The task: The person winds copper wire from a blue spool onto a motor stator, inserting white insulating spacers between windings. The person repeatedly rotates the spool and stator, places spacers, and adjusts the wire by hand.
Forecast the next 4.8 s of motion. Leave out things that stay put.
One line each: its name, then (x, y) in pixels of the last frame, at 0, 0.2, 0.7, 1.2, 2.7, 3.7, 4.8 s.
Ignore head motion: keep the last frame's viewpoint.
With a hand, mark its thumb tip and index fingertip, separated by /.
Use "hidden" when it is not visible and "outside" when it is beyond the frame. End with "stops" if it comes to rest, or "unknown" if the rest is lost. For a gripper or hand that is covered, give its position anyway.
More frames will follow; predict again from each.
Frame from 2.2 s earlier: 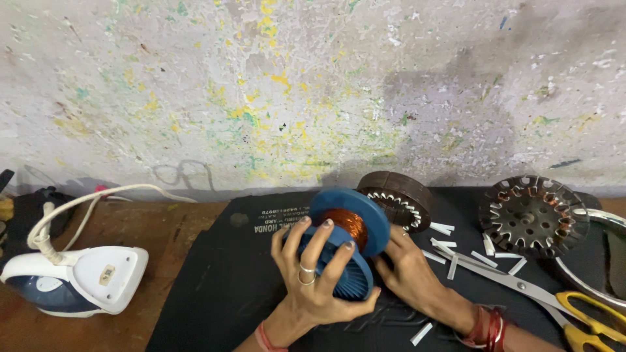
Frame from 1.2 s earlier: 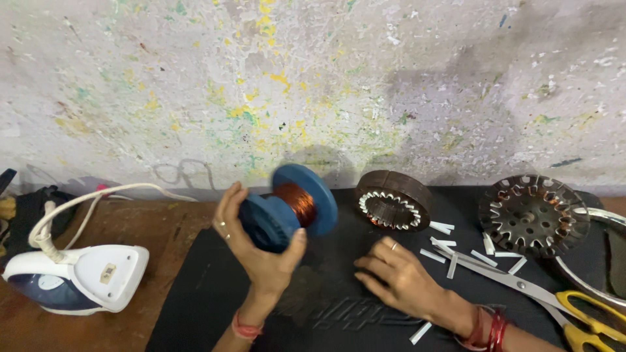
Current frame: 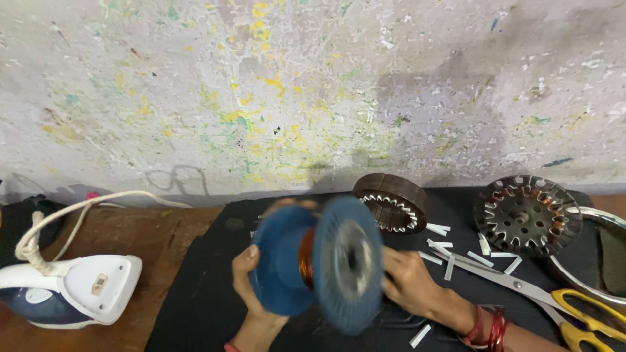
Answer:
blue spool of copper wire: (315, 262) (325, 242) (358, 268) (307, 245) (324, 254) (300, 233) (313, 280)
left hand: (253, 249)/(292, 207) (312, 261)/(274, 204) (360, 315)/(321, 250) (251, 257)/(268, 210) (277, 244)/(296, 201) (245, 220)/(278, 204) (252, 232)/(309, 211)
right hand: (370, 275)/(367, 263) (370, 276)/(367, 267) (370, 267)/(375, 216) (367, 270)/(352, 249) (374, 262)/(367, 233) (381, 250)/(388, 211) (368, 269)/(359, 232)

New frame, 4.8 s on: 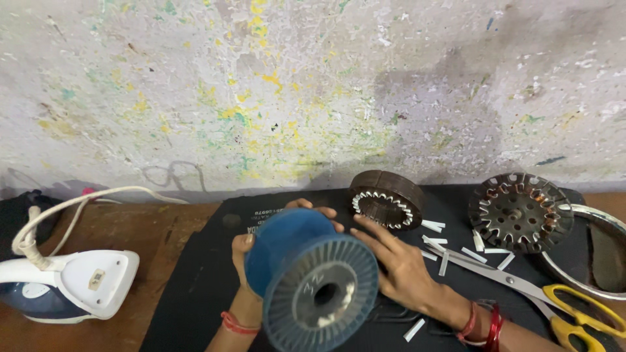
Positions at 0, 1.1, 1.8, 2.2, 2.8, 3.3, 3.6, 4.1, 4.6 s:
blue spool of copper wire: (309, 277) (313, 249) (315, 277) (292, 275) stops
left hand: (248, 229)/(304, 208) (330, 264)/(307, 210) (340, 288)/(325, 224) (338, 282)/(321, 231) (360, 264)/(360, 246) (349, 252)/(353, 251) (353, 230)/(354, 234) (357, 234)/(363, 235) (348, 222)/(351, 233)
right hand: (364, 265)/(355, 229) (367, 272)/(358, 265) (396, 232)/(388, 220) (364, 255)/(362, 232) (393, 223)/(388, 233) (419, 211)/(426, 227) (393, 236)/(410, 250) (407, 221)/(387, 200) (393, 232)/(405, 240)

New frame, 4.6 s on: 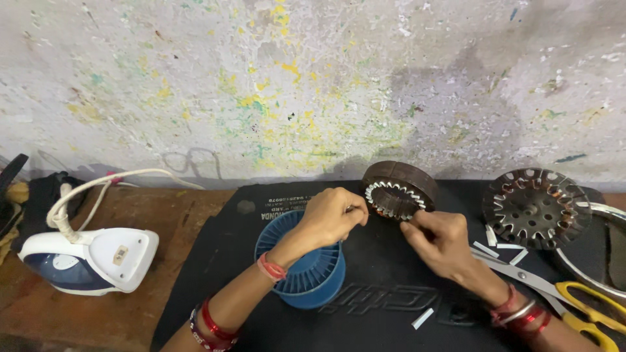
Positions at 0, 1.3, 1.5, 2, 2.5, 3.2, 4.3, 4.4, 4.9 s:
thin copper wire strand: (385, 217) (377, 203) (381, 209) (390, 221) (395, 218) (382, 215) (387, 214) (386, 217) (394, 229)
left hand: (360, 212)/(363, 223) (358, 201)/(362, 196) (367, 207)/(372, 201) (381, 227)/(389, 214) (385, 225)/(399, 205) (370, 195)/(372, 198) (377, 219)/(396, 190) (377, 224)/(397, 193) (387, 236)/(398, 213)
right hand: (405, 224)/(416, 233) (409, 238)/(407, 207) (403, 221)/(392, 204) (399, 222)/(392, 223) (404, 217)/(403, 230) (388, 241)/(398, 244) (400, 247)/(402, 215) (395, 246)/(397, 217) (403, 226)/(397, 225)

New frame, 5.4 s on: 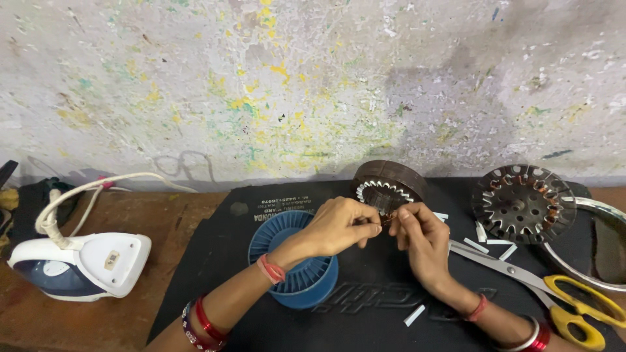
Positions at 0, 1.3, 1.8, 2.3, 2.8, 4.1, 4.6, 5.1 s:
thin copper wire strand: (386, 221) (379, 201) (388, 211) (387, 218) (393, 217) (381, 207) (390, 199) (380, 205)
left hand: (378, 228)/(374, 233) (355, 185)/(357, 189) (374, 205)/(372, 205) (376, 220)/(377, 212) (376, 243)/(390, 228) (383, 197)/(385, 192) (366, 210)/(367, 205) (375, 192)/(388, 172)
right hand: (405, 211)/(395, 217) (405, 214)/(403, 219) (405, 210)/(401, 217) (403, 212)/(398, 221) (403, 207)/(399, 213) (384, 219)/(383, 208) (406, 202)/(403, 197) (387, 220)/(385, 213)

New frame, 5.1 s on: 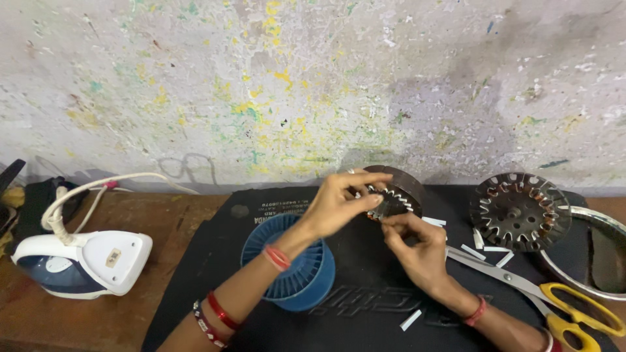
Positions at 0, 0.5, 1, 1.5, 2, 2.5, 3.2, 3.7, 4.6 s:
blue spool of copper wire: (288, 263) (288, 263) (288, 263) (288, 263) (288, 263) (299, 260) (293, 201) (339, 301) (334, 229)
thin copper wire strand: (381, 213) (400, 205) (386, 221) hidden hidden hidden hidden hidden hidden
left hand: (377, 201)/(390, 182) (373, 193)/(376, 197) (379, 200)/(387, 199) (393, 230)/(405, 222) (335, 318)/(343, 219) (312, 282)/(318, 204) (309, 223)/(269, 179) (295, 281)/(356, 229) (349, 246)/(306, 197)
right hand: (388, 229)/(386, 222) (433, 203)/(433, 199) (395, 249)/(391, 247) (378, 270)/(357, 254) (373, 253)/(373, 244) (392, 228)/(392, 222) (352, 286)/(351, 276) (364, 271)/(362, 264) (367, 269)/(362, 260)

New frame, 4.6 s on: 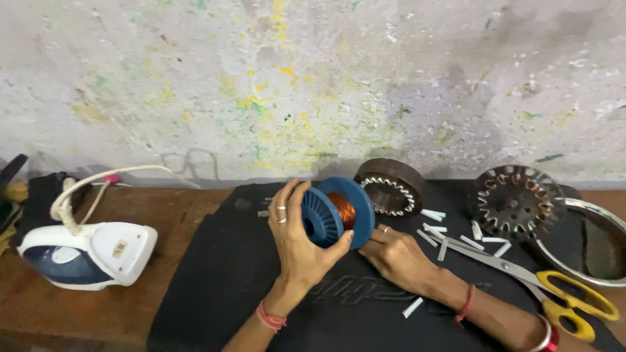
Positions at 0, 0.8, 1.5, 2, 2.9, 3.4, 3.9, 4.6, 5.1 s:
blue spool of copper wire: (335, 214) (331, 227) (335, 251) (366, 258) stops
brown stator ring with white slot liners: (389, 189) (389, 189) (389, 189) (389, 189) (383, 181) (375, 181) (377, 183) stops
left hand: (349, 232)/(307, 185) (345, 227)/(308, 182) (317, 209)/(332, 206) (336, 201)/(337, 194) (372, 212)/(364, 183) stops
right hand: (365, 256)/(361, 247) (364, 255)/(362, 246) (373, 255)/(369, 240) (369, 250)/(369, 219) (382, 239)/(377, 219) (385, 224)/(380, 206) (380, 236)/(378, 193) (385, 240)/(380, 216) (387, 215)/(383, 198)

